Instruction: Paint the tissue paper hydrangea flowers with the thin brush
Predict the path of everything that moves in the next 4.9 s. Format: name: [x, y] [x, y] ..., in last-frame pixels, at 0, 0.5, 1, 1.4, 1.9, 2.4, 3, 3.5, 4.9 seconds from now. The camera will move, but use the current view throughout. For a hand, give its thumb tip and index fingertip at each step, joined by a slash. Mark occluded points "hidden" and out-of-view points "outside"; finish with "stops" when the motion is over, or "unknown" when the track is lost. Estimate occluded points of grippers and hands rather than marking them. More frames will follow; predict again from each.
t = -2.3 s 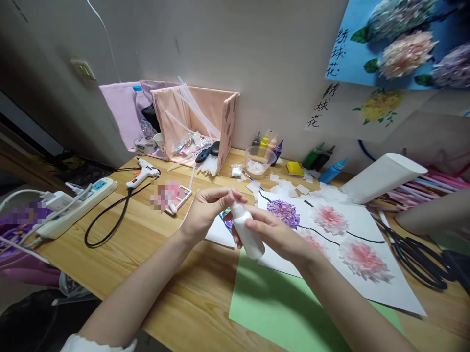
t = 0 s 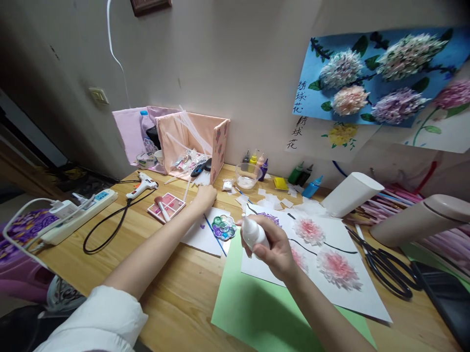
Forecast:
white squeeze paint bottle: [253, 234] [244, 229] [235, 214] [230, 215] [231, 212] [246, 206] [224, 213] [224, 187] [222, 190]
thin blue paintbrush: [216, 236] [216, 236] [216, 236] [216, 236] [216, 236] [216, 236] [216, 236] [216, 236] [301, 230]
left hand: [220, 197]/[217, 191] [237, 223]/[242, 212] [240, 229]/[237, 213] [232, 228]/[233, 224] [231, 227]/[235, 222] [208, 200]/[215, 197] [231, 220]/[230, 211] [227, 192]/[225, 189] [229, 217]/[230, 216]
right hand: [251, 246]/[238, 225] [238, 233]/[238, 224] [226, 222]/[235, 216] [225, 221]/[232, 222] [222, 221]/[230, 215] [242, 203]/[244, 205] [231, 211]/[227, 208] [253, 200]/[250, 197] [318, 261]/[320, 261]

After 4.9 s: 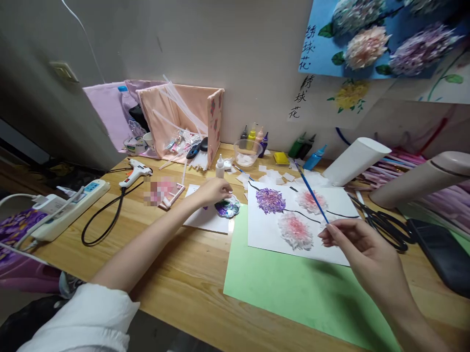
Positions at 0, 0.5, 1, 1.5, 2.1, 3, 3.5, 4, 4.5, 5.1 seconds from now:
thin blue paintbrush: [314, 198] [331, 213] [242, 213] [240, 210] [241, 209] [240, 215] [241, 212] [241, 211] [241, 211] [243, 207]
small paint-covered mixing palette: [228, 206] [225, 209] [214, 212] stops
left hand: [231, 196]/[232, 195] [229, 199]/[229, 198] [214, 200]/[212, 200] stops
right hand: [327, 228]/[328, 227] [353, 256]/[339, 232] [267, 223]/[256, 230] [245, 214]/[241, 218] [247, 213]/[244, 218] [247, 217]/[244, 223] [246, 215]/[243, 222] [247, 213]/[244, 220] [248, 210]/[245, 219] [250, 209]/[246, 217]

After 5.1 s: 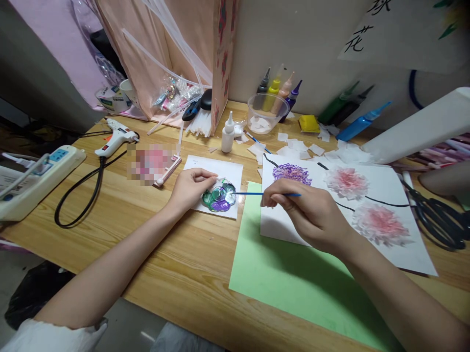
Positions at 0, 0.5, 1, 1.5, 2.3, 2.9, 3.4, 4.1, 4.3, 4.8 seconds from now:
thin blue paintbrush: [264, 194] [264, 194] [265, 208] [261, 204] [265, 209] [263, 203] [263, 196] [261, 200] stops
right hand: [274, 198]/[266, 208] [277, 196]/[271, 208] [274, 213]/[268, 225] [269, 209]/[263, 219] [271, 214]/[264, 225] [269, 205]/[263, 217] [271, 197]/[266, 209] [267, 205]/[264, 217] [266, 206]/[263, 217] [267, 203]/[262, 214]

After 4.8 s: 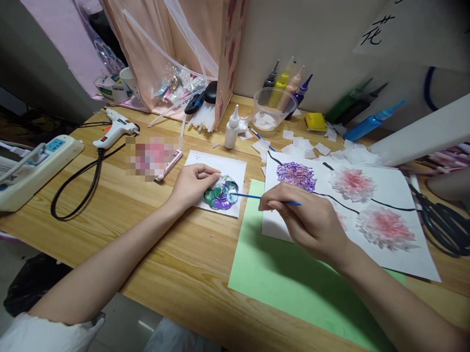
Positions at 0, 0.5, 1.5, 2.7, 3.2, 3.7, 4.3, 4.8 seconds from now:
right hand: [274, 202]/[268, 214] [273, 203]/[268, 213] [278, 198]/[271, 210] [278, 197]/[272, 210] [281, 192]/[274, 204] [279, 196]/[272, 207] [277, 195]/[270, 205] [278, 198]/[271, 209]

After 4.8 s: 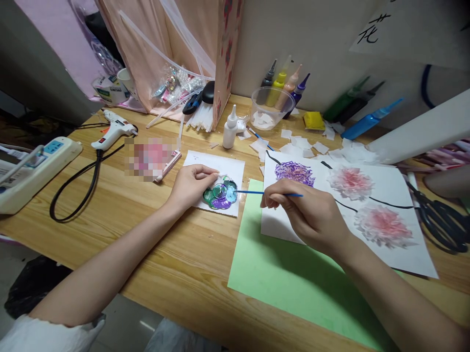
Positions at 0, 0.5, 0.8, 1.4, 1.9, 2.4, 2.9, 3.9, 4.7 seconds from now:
right hand: [275, 197]/[268, 208] [279, 191]/[271, 205] [277, 194]/[269, 206] [274, 195]/[267, 207] [276, 196]/[269, 209] [276, 201]/[269, 212] [273, 200]/[268, 212] [279, 187]/[271, 202] [278, 192]/[270, 206]

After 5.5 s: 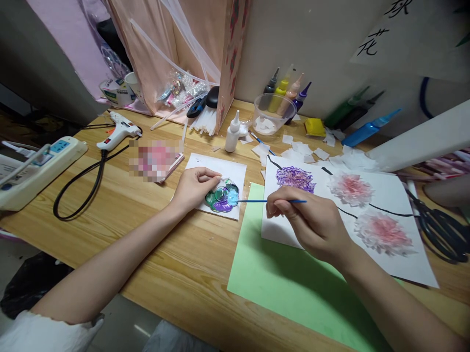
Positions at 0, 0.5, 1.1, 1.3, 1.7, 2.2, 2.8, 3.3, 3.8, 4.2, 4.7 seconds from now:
right hand: [279, 204]/[272, 217] [273, 210]/[268, 222] [274, 201]/[269, 215] [274, 201]/[270, 215] [275, 204]/[273, 219] [281, 207]/[277, 223] [278, 203]/[277, 222] [279, 198]/[279, 220] [289, 203]/[287, 225] [284, 209]/[284, 229] [286, 205]/[283, 226]

